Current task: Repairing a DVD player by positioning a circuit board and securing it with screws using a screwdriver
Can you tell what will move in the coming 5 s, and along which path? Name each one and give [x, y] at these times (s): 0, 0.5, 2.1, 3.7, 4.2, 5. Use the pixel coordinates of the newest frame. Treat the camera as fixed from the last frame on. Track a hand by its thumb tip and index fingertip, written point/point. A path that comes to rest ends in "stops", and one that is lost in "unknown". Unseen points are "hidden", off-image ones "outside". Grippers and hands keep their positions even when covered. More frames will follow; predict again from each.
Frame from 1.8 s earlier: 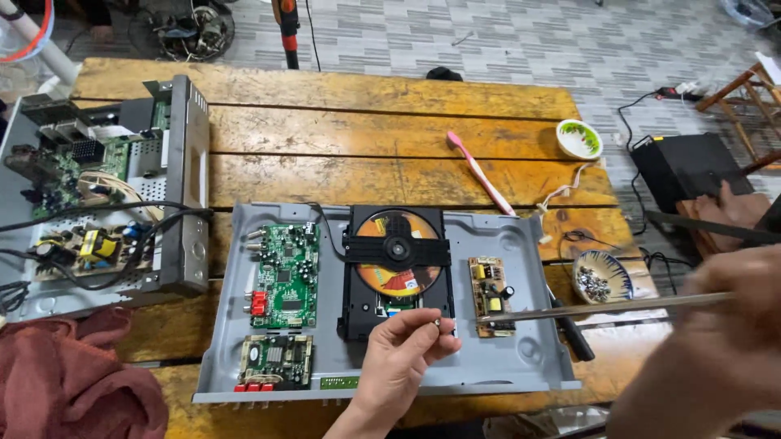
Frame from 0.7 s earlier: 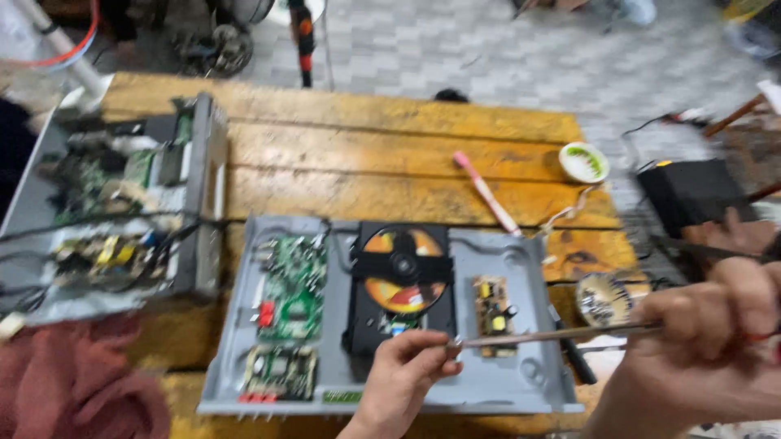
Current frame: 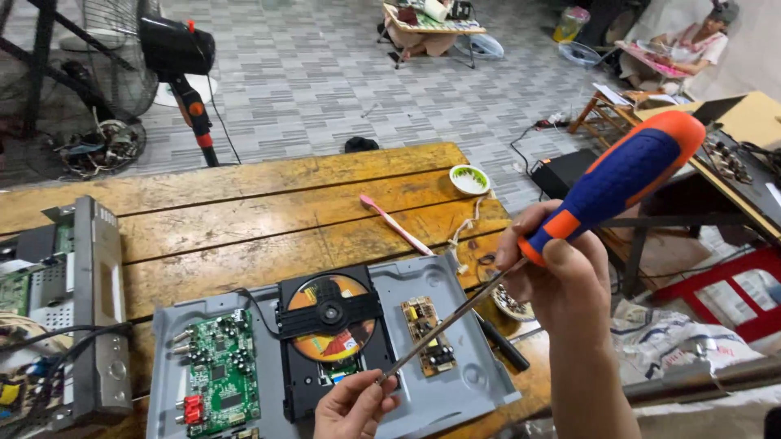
orange and blue screwdriver: [537, 248] [533, 236] [528, 214] [532, 311] [521, 311] [508, 298]
small silver screw: [381, 379] [383, 380] [382, 351] [417, 338] [416, 336] hidden
right hand: [548, 245]/[523, 230] [552, 228]/[526, 218] [560, 206]/[529, 191] [554, 312]/[549, 293] [537, 310]/[538, 292] [501, 313]/[488, 294]

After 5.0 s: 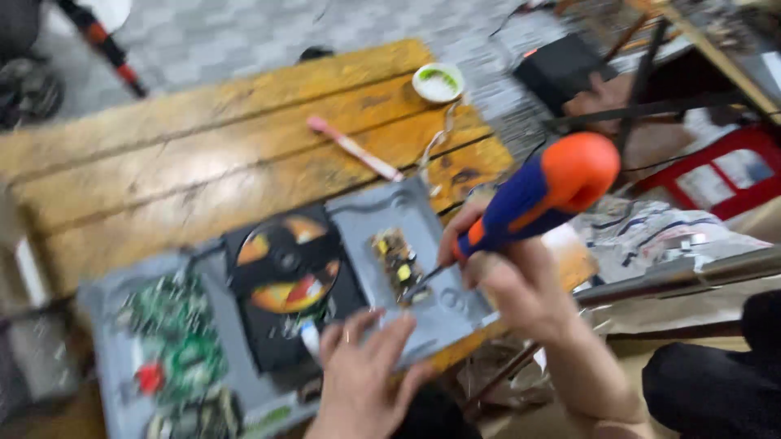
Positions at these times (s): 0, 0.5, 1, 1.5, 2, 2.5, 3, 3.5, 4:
orange and blue screwdriver: [478, 237] [463, 237] [468, 232] [453, 224] [453, 225] [472, 209] [467, 193] [449, 225] [456, 215]
left hand: [426, 361]/[411, 323] [440, 268]/[437, 251] [454, 270]/[445, 252] [419, 347]/[404, 318] [439, 379]/[410, 322] [431, 365]/[409, 315] [411, 343]/[408, 317] [412, 356]/[389, 306] [448, 359]/[390, 303]
right hand: [470, 257]/[454, 233] [439, 259]/[450, 239] [471, 168]/[471, 128] [477, 186]/[447, 85] [479, 192]/[492, 107] [508, 185]/[473, 104] [436, 217]/[429, 151] [428, 208]/[445, 155] [444, 196]/[444, 166]

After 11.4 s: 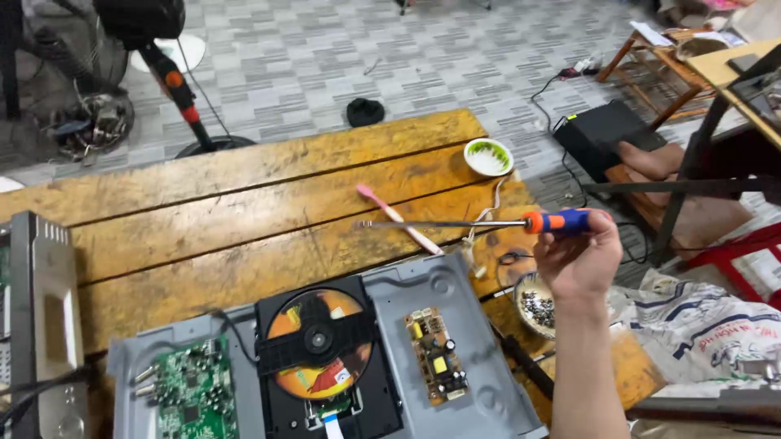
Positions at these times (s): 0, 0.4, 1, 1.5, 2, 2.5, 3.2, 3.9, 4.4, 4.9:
orange and blue screwdriver: [519, 223] [514, 339] [271, 385] [300, 403] [301, 401] [301, 398] [301, 393] [300, 389] [304, 400] [307, 402]
small black screwdriver: [520, 356] [520, 356] [517, 367] [560, 392] outside [435, 432] [442, 416] [436, 399] [450, 394] [453, 387]
small silver screw: [360, 224] [393, 173] [223, 198] [265, 220] [258, 221] [259, 219] [260, 217] [262, 214] [265, 222] [267, 222]
right hand: [594, 218]/[577, 219] [549, 407]/[558, 384] [538, 387]/[540, 351] [593, 401]/[597, 382] [525, 422]/[519, 409] [486, 401]/[481, 401] [484, 391]/[481, 390] [487, 384]/[456, 366] [449, 394]/[484, 380] [470, 378]/[486, 361]

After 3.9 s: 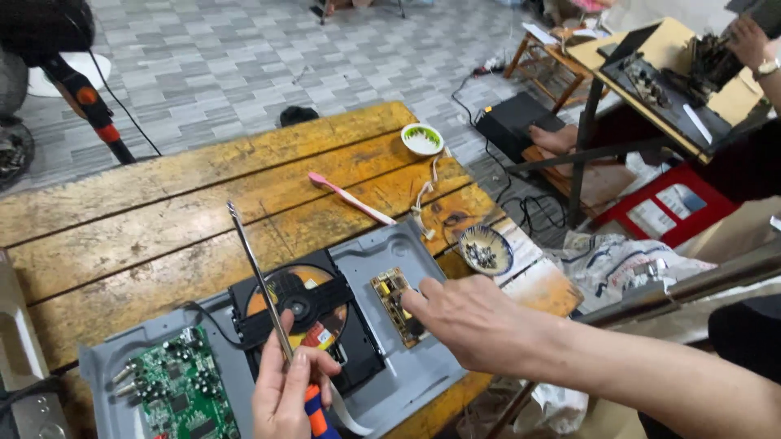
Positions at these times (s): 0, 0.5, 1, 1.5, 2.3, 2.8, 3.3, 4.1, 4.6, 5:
small black screwdriver: [415, 324] [425, 320] [426, 318] [425, 310] [422, 319] [424, 323] [467, 289] [484, 307] [478, 299] [478, 299]
left hand: [300, 353]/[287, 314] [307, 355]/[295, 316] [313, 355]/[297, 314] [317, 356]/[297, 315] [322, 357]/[299, 311] [324, 357]/[300, 312] [318, 356]/[297, 312] [309, 357]/[294, 316] [297, 358]/[284, 321] [298, 368]/[285, 331]
right hand: [453, 320]/[426, 311] [424, 335]/[450, 317] [438, 319]/[449, 302] [445, 308]/[440, 298] [426, 309]/[434, 296] [437, 325]/[440, 303] [495, 283]/[493, 269] [500, 327]/[508, 322] [515, 289]/[514, 285] [508, 253]/[502, 253]

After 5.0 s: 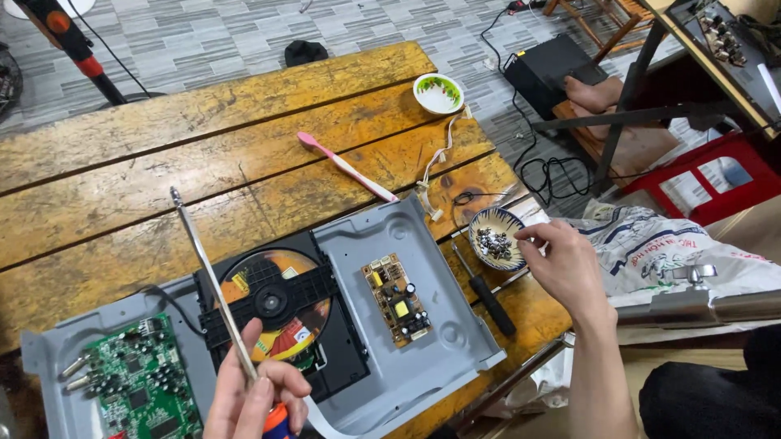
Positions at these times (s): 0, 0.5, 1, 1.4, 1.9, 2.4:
orange and blue screwdriver: [250, 372] [254, 374] [260, 373] [319, 373] [322, 389] [305, 386]
small silver screw: [173, 191] [176, 192] [185, 191] [280, 188] [280, 190] [200, 205]
left hand: [264, 374]/[256, 324] [268, 375]/[259, 325] [274, 374]/[269, 324] [351, 375]/[367, 372] [356, 373]/[370, 373] [337, 374]/[341, 365]
right hand: [525, 242]/[518, 241] [521, 239]/[505, 243] [508, 236]/[507, 243] [456, 333]/[450, 330] [361, 406]/[358, 401] outside

